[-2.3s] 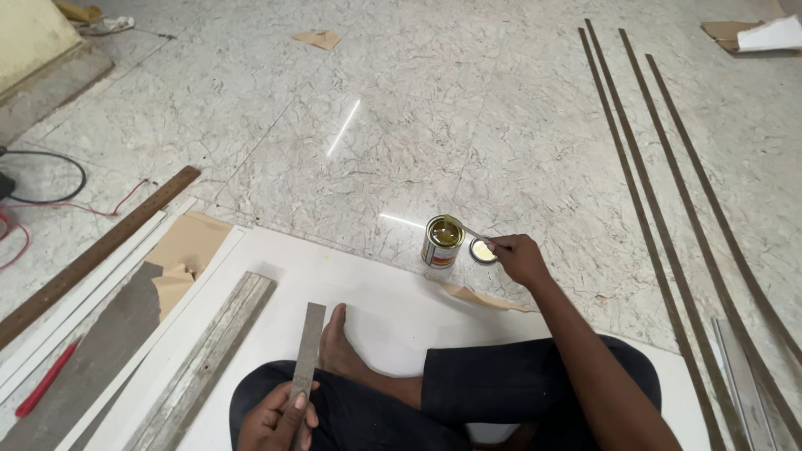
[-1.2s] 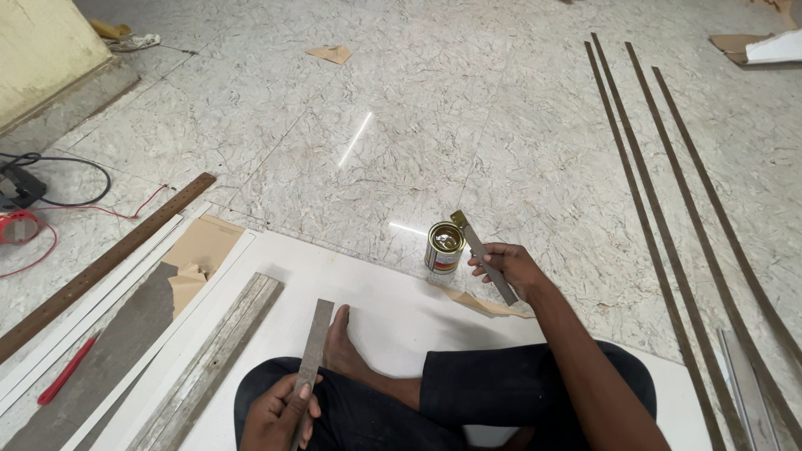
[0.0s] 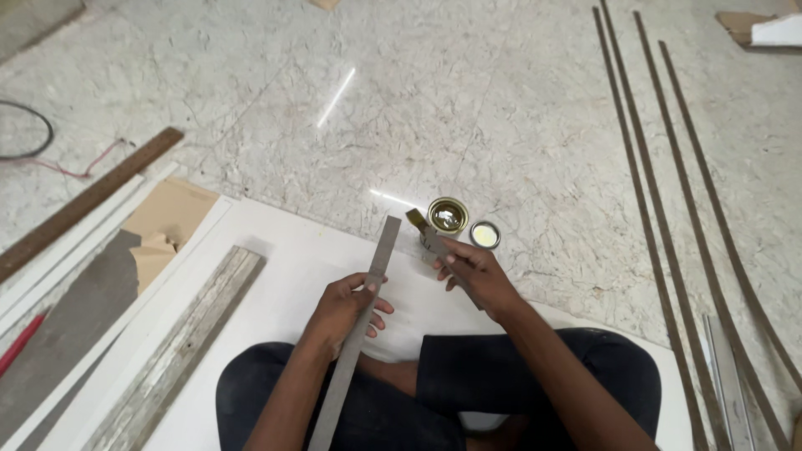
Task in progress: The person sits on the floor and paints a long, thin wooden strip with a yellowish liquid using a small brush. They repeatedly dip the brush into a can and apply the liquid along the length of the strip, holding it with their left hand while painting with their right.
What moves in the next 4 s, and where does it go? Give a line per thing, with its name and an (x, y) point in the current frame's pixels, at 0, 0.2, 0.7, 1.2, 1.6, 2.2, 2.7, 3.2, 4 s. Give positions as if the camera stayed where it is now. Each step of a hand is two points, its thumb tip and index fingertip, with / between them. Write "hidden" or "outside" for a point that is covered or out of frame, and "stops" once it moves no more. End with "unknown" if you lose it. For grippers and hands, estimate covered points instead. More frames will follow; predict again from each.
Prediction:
long thin grey laminate strip: (355, 336) (356, 345) (355, 351) (353, 357) (352, 362) (349, 368) (352, 359) stops
short flat glue spreader stick: (444, 254) (431, 246) (424, 253) (417, 279) (413, 281) (408, 326) (432, 236) (429, 227) (432, 227)
left hand: (373, 287)/(386, 284) (373, 292)/(390, 291) (370, 293)/(386, 299) (366, 317)/(377, 321) (357, 334)/(372, 336) (356, 334)/(370, 334) (357, 338)/(370, 331) stops
right hand: (448, 260)/(435, 239) (438, 260)/(425, 239) (441, 272)/(422, 247) (439, 303)/(415, 273) (427, 301)/(406, 273) (419, 346)/(393, 315) (449, 253)/(425, 230) (447, 243)/(423, 222) (454, 247)/(432, 225)

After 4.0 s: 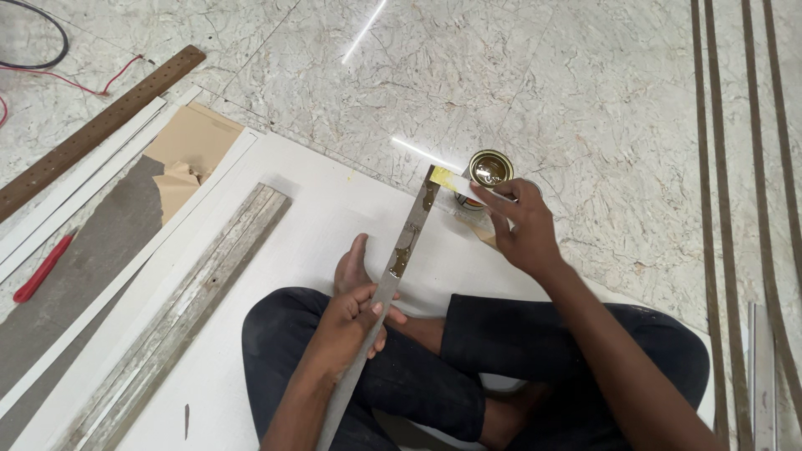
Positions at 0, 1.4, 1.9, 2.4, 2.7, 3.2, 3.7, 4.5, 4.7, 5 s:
short flat glue spreader stick: (474, 189) (454, 228) (440, 211) (448, 229) (450, 228) (447, 232) (452, 237) (454, 246) stops
right hand: (494, 213)/(475, 187) (480, 245)/(445, 222) (459, 225)/(432, 207) (472, 246)/(440, 226) (481, 246)/(446, 222) (471, 249)/(439, 231) (478, 259)/(448, 235) (476, 264)/(450, 242) (476, 266)/(448, 243) (486, 262)/(453, 240)

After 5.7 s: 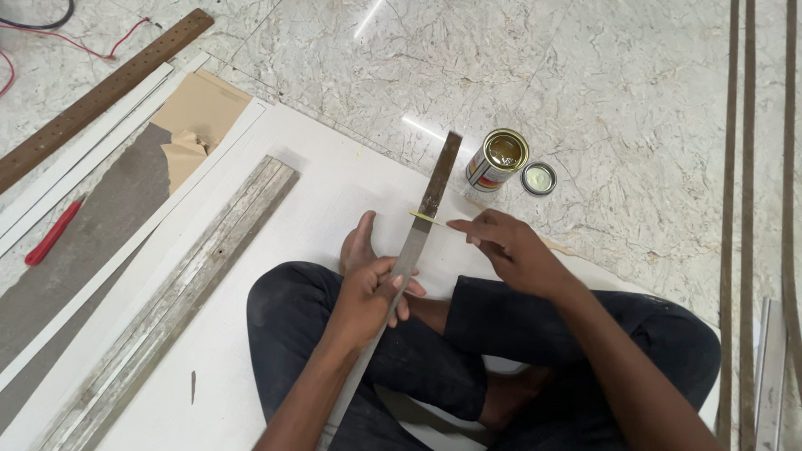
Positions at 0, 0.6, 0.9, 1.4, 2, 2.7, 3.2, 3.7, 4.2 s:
long thin grey laminate strip: (396, 291) (402, 273) (398, 291) (389, 306) (401, 274) (400, 279) (400, 283) stops
short flat glue spreader stick: (456, 228) (442, 230) (455, 223) (461, 245) (448, 228) (453, 243) (458, 224) (456, 252) (456, 262)
left hand: (402, 275)/(415, 272) (400, 281)/(413, 263) (407, 277)/(420, 262) (388, 306)/(401, 298) (394, 295)/(407, 289) (402, 288)/(412, 272) (405, 288)/(415, 273) (394, 311)/(402, 297) (392, 318)/(406, 297)
right hand: (479, 246)/(448, 225) (470, 248)/(440, 228) (479, 242)/(448, 219) (479, 263)/(452, 238) (477, 254)/(441, 228) (483, 260)/(445, 236) (484, 243)/(451, 219) (478, 271)/(449, 246) (472, 278)/(437, 255)

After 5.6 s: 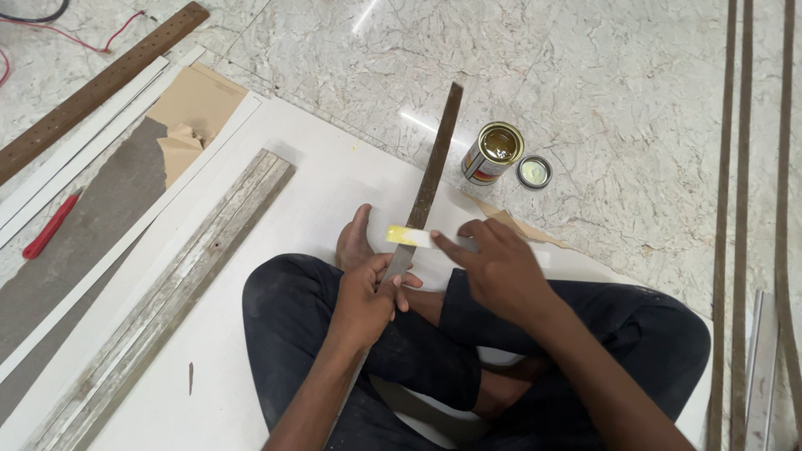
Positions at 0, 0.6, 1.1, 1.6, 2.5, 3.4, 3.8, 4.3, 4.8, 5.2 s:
long thin grey laminate strip: (401, 261) (405, 245) (404, 246) (411, 246) (392, 287) (393, 264) (396, 262) (397, 261) (394, 264) (398, 257)
short flat glue spreader stick: (451, 243) (472, 198) (481, 204) (472, 194) (453, 237) (450, 220) (448, 232) (444, 229) (449, 235) (440, 218)
left hand: (400, 276)/(412, 264) (391, 278)/(403, 254) (394, 276)/(408, 257) (404, 275)/(415, 260) (387, 306)/(399, 293) (384, 274)/(390, 261) (388, 275)/(397, 262) (387, 276)/(397, 264) (392, 278)/(398, 275) (388, 276)/(396, 267)
right hand: (472, 262)/(433, 236) (493, 203)/(463, 183) (501, 207)/(479, 196) (490, 213)/(467, 188) (476, 252)/(448, 233) (478, 238)/(444, 217) (463, 249)/(427, 228) (466, 246)/(431, 224) (467, 250)/(440, 232) (460, 232)/(431, 213)

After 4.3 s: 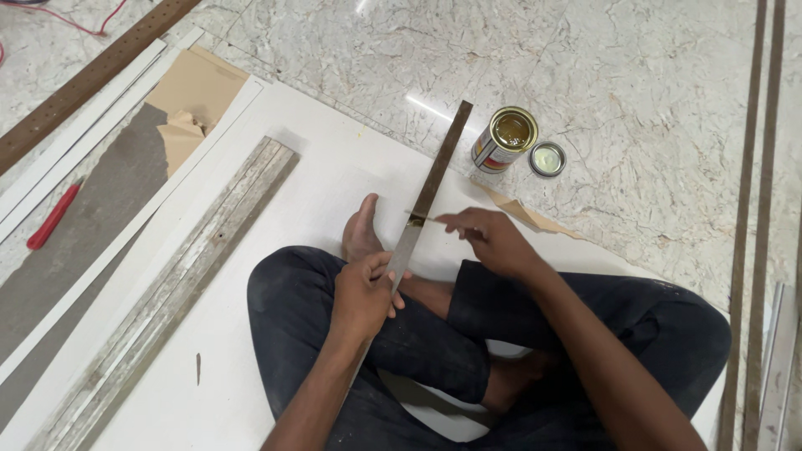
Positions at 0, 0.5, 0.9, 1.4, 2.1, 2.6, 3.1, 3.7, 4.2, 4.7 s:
long thin grey laminate strip: (401, 257) (398, 259) (402, 252) (404, 250) (407, 253) (405, 254) (412, 253) (412, 256) (417, 248) (410, 252)
short flat glue spreader stick: (450, 223) (455, 230) (446, 212) (451, 235) (448, 231) (442, 243) (458, 213) (461, 237) (462, 221) (454, 255)
left hand: (391, 272)/(401, 259) (396, 274)/(402, 270) (393, 272)/(401, 262) (400, 256)/(401, 245) (396, 271)/(396, 256) (400, 273)/(405, 261) (415, 255)/(418, 249) (403, 292)/(407, 288) (401, 286)/(412, 283) (397, 282)/(405, 273)
right hand: (472, 240)/(437, 218) (474, 245)/(446, 227) (467, 227)/(437, 207) (473, 254)/(441, 232) (472, 250)/(437, 228) (463, 257)/(426, 237) (481, 228)/(447, 209) (483, 255)/(453, 232) (483, 239)/(450, 219) (478, 277)/(445, 251)

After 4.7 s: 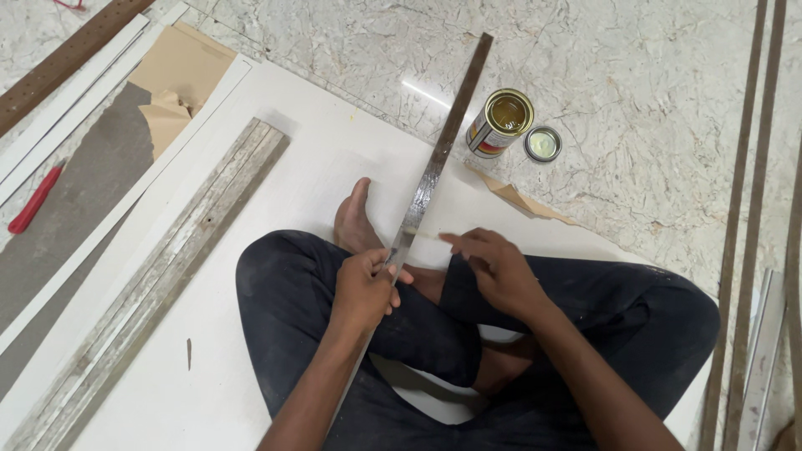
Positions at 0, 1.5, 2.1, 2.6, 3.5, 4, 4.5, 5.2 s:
short flat glue spreader stick: (451, 239) (465, 246) (475, 243) (446, 241) (459, 243) (455, 258) (476, 262) (488, 262)
left hand: (392, 266)/(401, 257) (400, 280)/(396, 260) (394, 277)/(398, 263) (396, 277)/(404, 255) (394, 273)/(400, 262) (393, 272)/(399, 265) (388, 282)/(384, 260) (343, 292)/(351, 306)
right hand: (474, 262)/(442, 235) (472, 252)/(458, 234) (483, 258)/(456, 233) (454, 261)/(419, 233) (475, 260)/(447, 231) (457, 257)/(451, 257) (482, 261)/(473, 268) (495, 261)/(484, 264)

